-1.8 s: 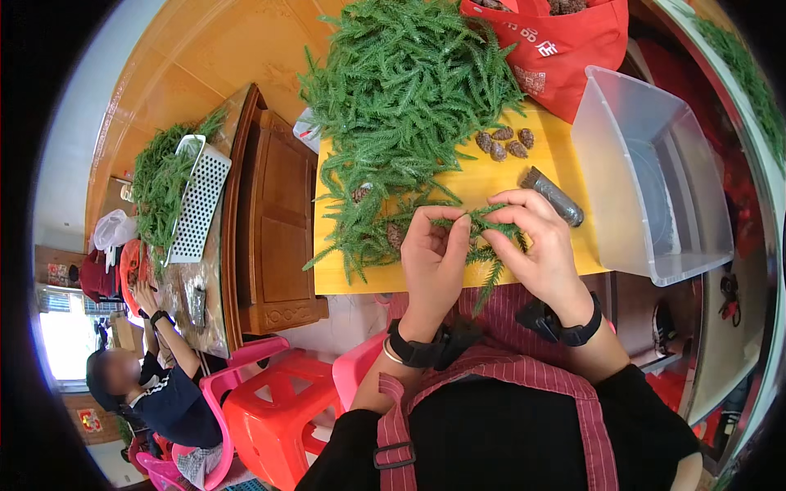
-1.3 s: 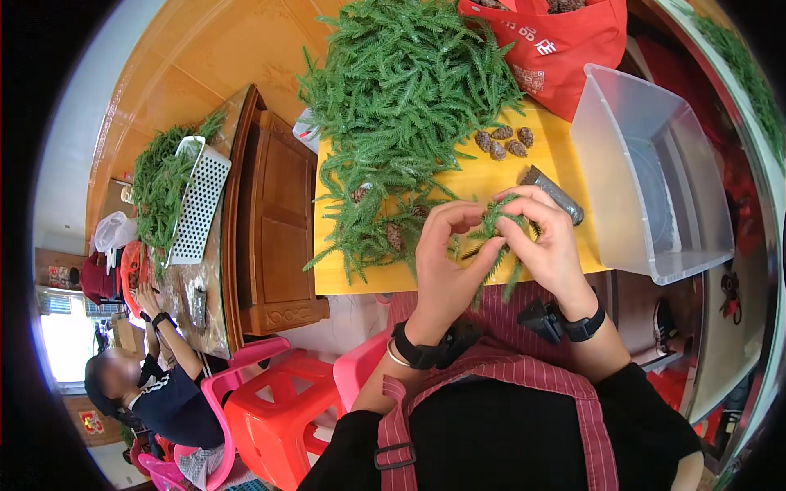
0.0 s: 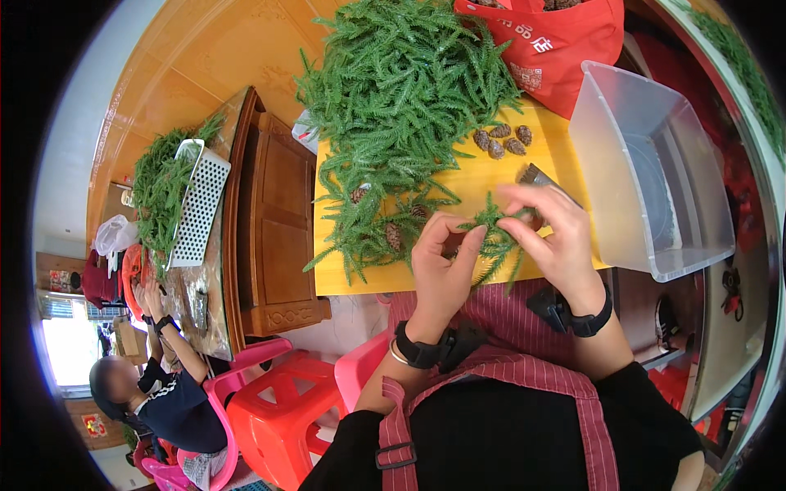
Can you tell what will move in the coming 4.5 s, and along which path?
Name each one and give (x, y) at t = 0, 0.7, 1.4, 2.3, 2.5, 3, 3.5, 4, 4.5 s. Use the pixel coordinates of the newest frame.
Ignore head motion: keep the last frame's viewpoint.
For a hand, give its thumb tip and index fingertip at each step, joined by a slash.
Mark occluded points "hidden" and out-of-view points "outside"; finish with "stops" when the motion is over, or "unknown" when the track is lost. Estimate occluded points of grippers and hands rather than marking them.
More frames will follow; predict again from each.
green artificial pine sprig: (493, 231) (489, 240) (494, 233) (505, 239) (510, 244) (514, 250) (513, 237) (510, 230) (519, 236)
left hand: (479, 233)/(474, 232) (456, 220)/(453, 220) (465, 224)/(457, 218) (479, 228)/(486, 231) (479, 231)/(486, 238) (494, 241)/(501, 252) (502, 244)/(504, 256) (491, 237)/(496, 235) (502, 240)/(500, 249)
right hand: (507, 219)/(513, 208) (510, 238)/(517, 232) (542, 226)/(541, 202) (515, 214)/(515, 207) (513, 227)/(508, 210) (515, 229)/(510, 221) (526, 215)/(536, 216) (506, 231)/(516, 235) (504, 227)/(513, 212)

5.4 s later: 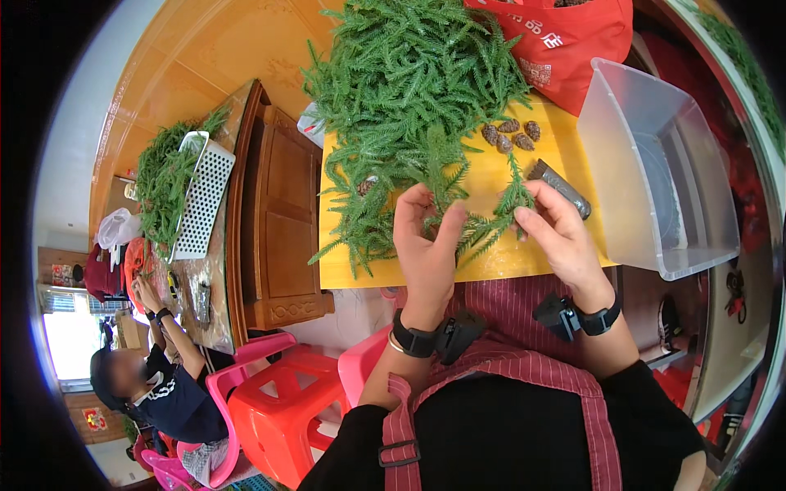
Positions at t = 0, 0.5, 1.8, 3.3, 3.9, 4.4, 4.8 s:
green artificial pine sprig: (479, 218) (479, 216) (496, 230) (480, 227) (503, 224) (502, 222) (511, 226)
left hand: (456, 208)/(428, 181) (451, 208)/(437, 200) (456, 223)/(465, 215) (486, 235)/(460, 181) (481, 225)/(455, 191) (485, 228)/(479, 212) (495, 231)/(493, 215)
right hand: (520, 213)/(506, 194) (525, 210)/(510, 193) (541, 203)/(515, 203) (525, 227)/(512, 221) (564, 183)/(551, 180) (526, 228)/(516, 223) (520, 227)/(515, 217)

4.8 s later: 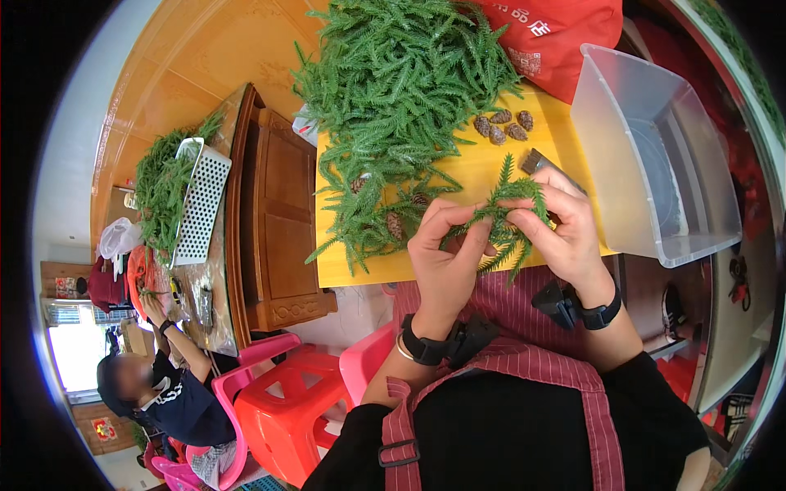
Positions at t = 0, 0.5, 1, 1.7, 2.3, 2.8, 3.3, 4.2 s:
green artificial pine sprig: (504, 217) (509, 224) (507, 225) (503, 222) (503, 224) (507, 230) (507, 230) (511, 235)
left hand: (488, 223)/(484, 206) (491, 228)/(484, 221) (489, 216)/(483, 209) (491, 231)/(479, 204) (477, 229)/(482, 205) (486, 236)/(492, 213) (485, 230)/(477, 216) (483, 226)/(477, 222)
right hand: (513, 217)/(507, 207) (514, 224)/(507, 203) (509, 221)/(504, 204) (509, 220)/(507, 207) (503, 227)/(498, 206) (504, 233)/(496, 216) (506, 233)/(500, 215) (506, 227)/(500, 207)

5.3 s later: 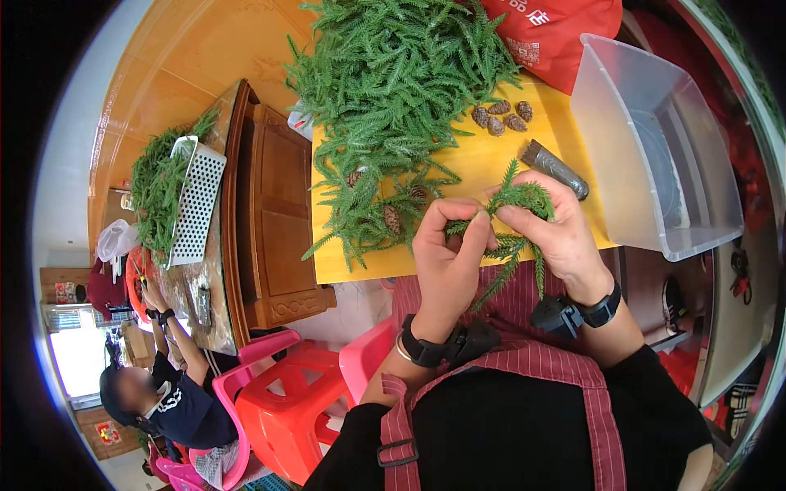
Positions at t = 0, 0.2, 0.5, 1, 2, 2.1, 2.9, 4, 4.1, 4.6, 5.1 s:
green artificial pine sprig: (506, 223) (504, 224) (507, 222) (506, 226) (485, 238) (486, 238) (480, 242) (474, 236) (475, 237) (471, 228) (466, 223)
left hand: (483, 218)/(473, 213) (482, 218)/(474, 212) (488, 218)/(481, 209) (487, 213)/(487, 211) (470, 225)/(462, 219) (470, 225)/(462, 219) (462, 229)/(456, 221) (445, 224)/(438, 215) (454, 230)/(449, 221) (462, 250)/(467, 243) (467, 257)/(470, 250)
right hand: (503, 214)/(502, 193) (504, 217)/(502, 191) (501, 213)/(501, 186) (504, 211)/(507, 201) (485, 245)/(496, 235) (485, 242)/(499, 232) (484, 235)/(492, 225) (475, 240)/(482, 232) (472, 240)/(475, 240) (488, 239)/(493, 230) (484, 251)/(478, 244)

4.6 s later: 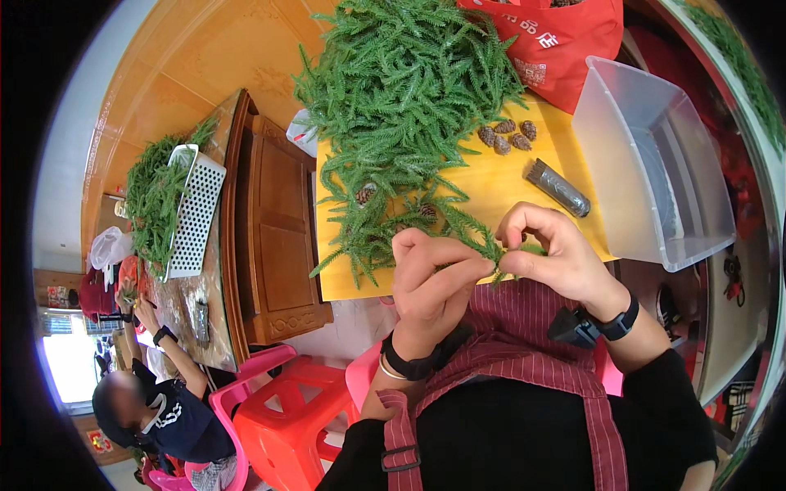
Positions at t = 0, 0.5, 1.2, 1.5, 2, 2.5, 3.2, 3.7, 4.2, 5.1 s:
green artificial pine sprig: (489, 247) (483, 242) (493, 249) (494, 242) (493, 243) (497, 243) (498, 249) (497, 255) stops
left hand: (480, 267)/(487, 261) (484, 274)/(489, 268) (489, 255)/(480, 250) (478, 250)/(472, 242) (475, 250)/(471, 247) (480, 252)/(474, 247) (478, 244)/(476, 234) (476, 243)/(477, 232) (478, 255)/(488, 242) (482, 245)/(484, 235)
right hand: (505, 257)/(508, 248) (501, 268)/(494, 261) (508, 252)/(509, 235) (512, 245)/(511, 233) (512, 249)/(511, 240) (499, 250)/(502, 237) (507, 241)/(502, 224) (515, 251)/(503, 231) (509, 260)/(495, 250) (506, 246)/(513, 237)

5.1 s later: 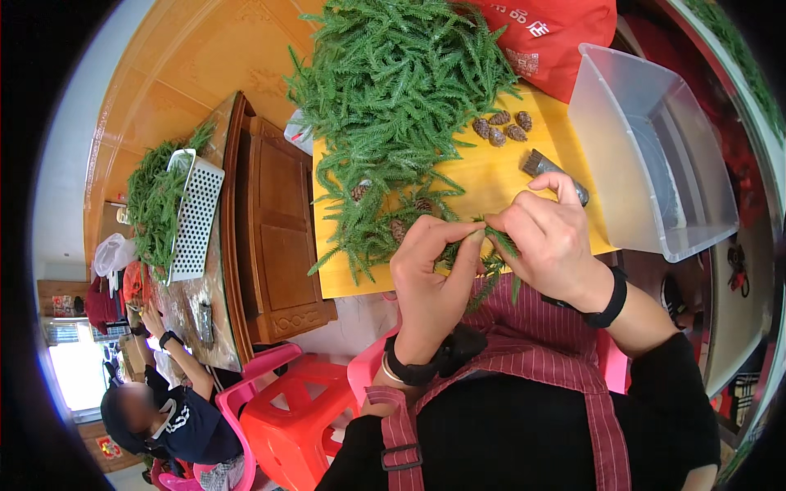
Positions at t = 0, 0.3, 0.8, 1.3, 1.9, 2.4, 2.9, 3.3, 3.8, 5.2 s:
green artificial pine sprig: (491, 249) (491, 245) (486, 253) (490, 258) (493, 257) (496, 253) (509, 246) (511, 242) (515, 247) (520, 247)
left hand: (475, 238)/(476, 228) (467, 249)/(469, 235) (490, 281)/(496, 280) (488, 286)/(495, 284) (493, 292)/(505, 287) (496, 289)/(504, 286) (499, 267)/(499, 260) (500, 261)/(504, 259) (506, 269)/(509, 270) (515, 269)/(504, 260)
right hand: (501, 238)/(507, 230) (500, 251)/(508, 228) (512, 269)/(508, 262) (520, 278)/(522, 270) (522, 277)/(513, 273) (519, 281)/(512, 273) (523, 262)/(520, 251) (526, 264)/(517, 247) (532, 271)/(526, 248) (532, 269)/(533, 238)

